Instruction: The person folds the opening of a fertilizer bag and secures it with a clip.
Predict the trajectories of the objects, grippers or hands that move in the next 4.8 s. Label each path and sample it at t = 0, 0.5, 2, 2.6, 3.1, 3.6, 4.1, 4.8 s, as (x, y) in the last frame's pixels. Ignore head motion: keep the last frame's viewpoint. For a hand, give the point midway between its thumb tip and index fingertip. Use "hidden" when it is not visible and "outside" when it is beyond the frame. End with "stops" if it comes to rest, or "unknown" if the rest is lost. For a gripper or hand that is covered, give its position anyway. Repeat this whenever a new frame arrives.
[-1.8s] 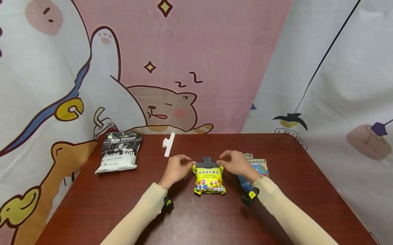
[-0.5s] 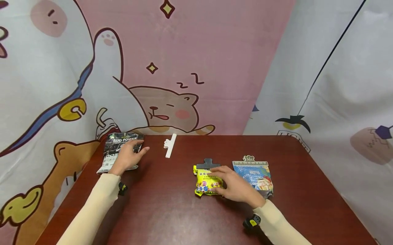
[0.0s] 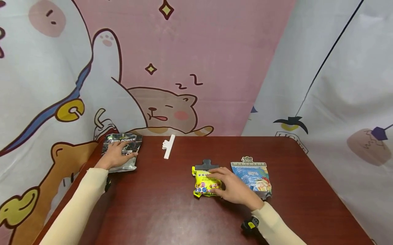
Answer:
black and white fertilizer bag: (120, 152) (120, 152) hidden (126, 160) (130, 165) (134, 169) (138, 174) (144, 179)

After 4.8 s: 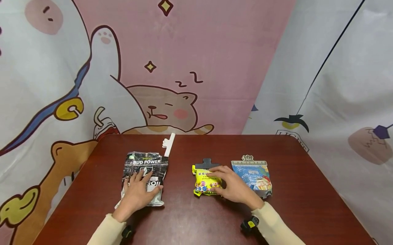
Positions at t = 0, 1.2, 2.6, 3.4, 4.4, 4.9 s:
black and white fertilizer bag: (144, 178) (156, 185) (155, 186) (155, 185) (155, 185) (156, 182)
left hand: (160, 180) (173, 186) (142, 161) (142, 168) (143, 166) (141, 160)
right hand: (212, 183) (212, 183) (189, 165) (180, 171) (180, 170) (181, 165)

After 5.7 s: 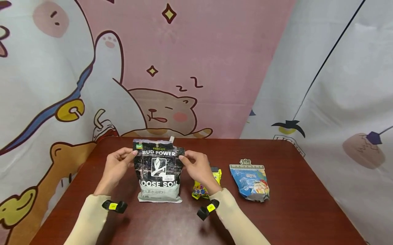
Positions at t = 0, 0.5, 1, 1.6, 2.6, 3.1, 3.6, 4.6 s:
left hand: (141, 153) (139, 151) (137, 154) (135, 158) (137, 152) (142, 160) (142, 163) (144, 162)
right hand: (184, 159) (186, 158) (184, 160) (185, 164) (180, 156) (176, 162) stops

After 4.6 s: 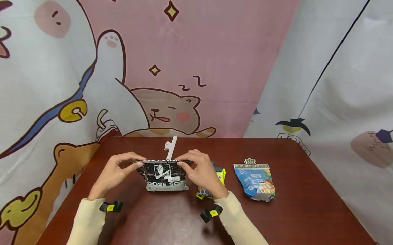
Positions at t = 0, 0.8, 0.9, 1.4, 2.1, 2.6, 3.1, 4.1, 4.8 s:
left hand: (148, 163) (163, 163) (164, 163) (164, 163) (160, 163) (157, 164) (157, 164) (151, 163) (147, 163)
right hand: (180, 163) (167, 161) (167, 162) (167, 163) (168, 163) (171, 164) (172, 163) (177, 163) (181, 163)

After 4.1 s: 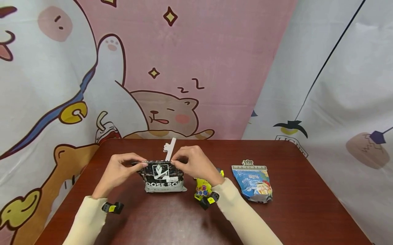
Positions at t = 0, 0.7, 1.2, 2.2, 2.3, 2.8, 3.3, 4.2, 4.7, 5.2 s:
left hand: (150, 163) (145, 164) (142, 163) (139, 162) (139, 161) (145, 150) (155, 146) (167, 146) (170, 147) (169, 150)
right hand: (175, 163) (180, 164) (184, 162) (186, 163) stops

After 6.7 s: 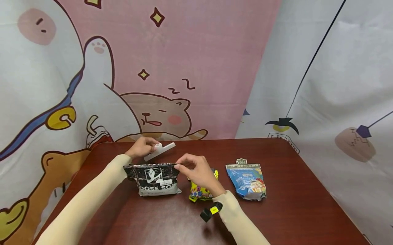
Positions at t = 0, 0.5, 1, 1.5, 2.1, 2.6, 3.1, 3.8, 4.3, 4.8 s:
white bag clip: (160, 150) (155, 150) (148, 147) (142, 146) (138, 149) (144, 152) (150, 157) (155, 160) (158, 161) (159, 163)
left hand: (161, 148) (157, 147) (150, 143) (142, 142) (136, 144) (138, 146) (144, 152) (150, 154) (153, 157) (154, 159)

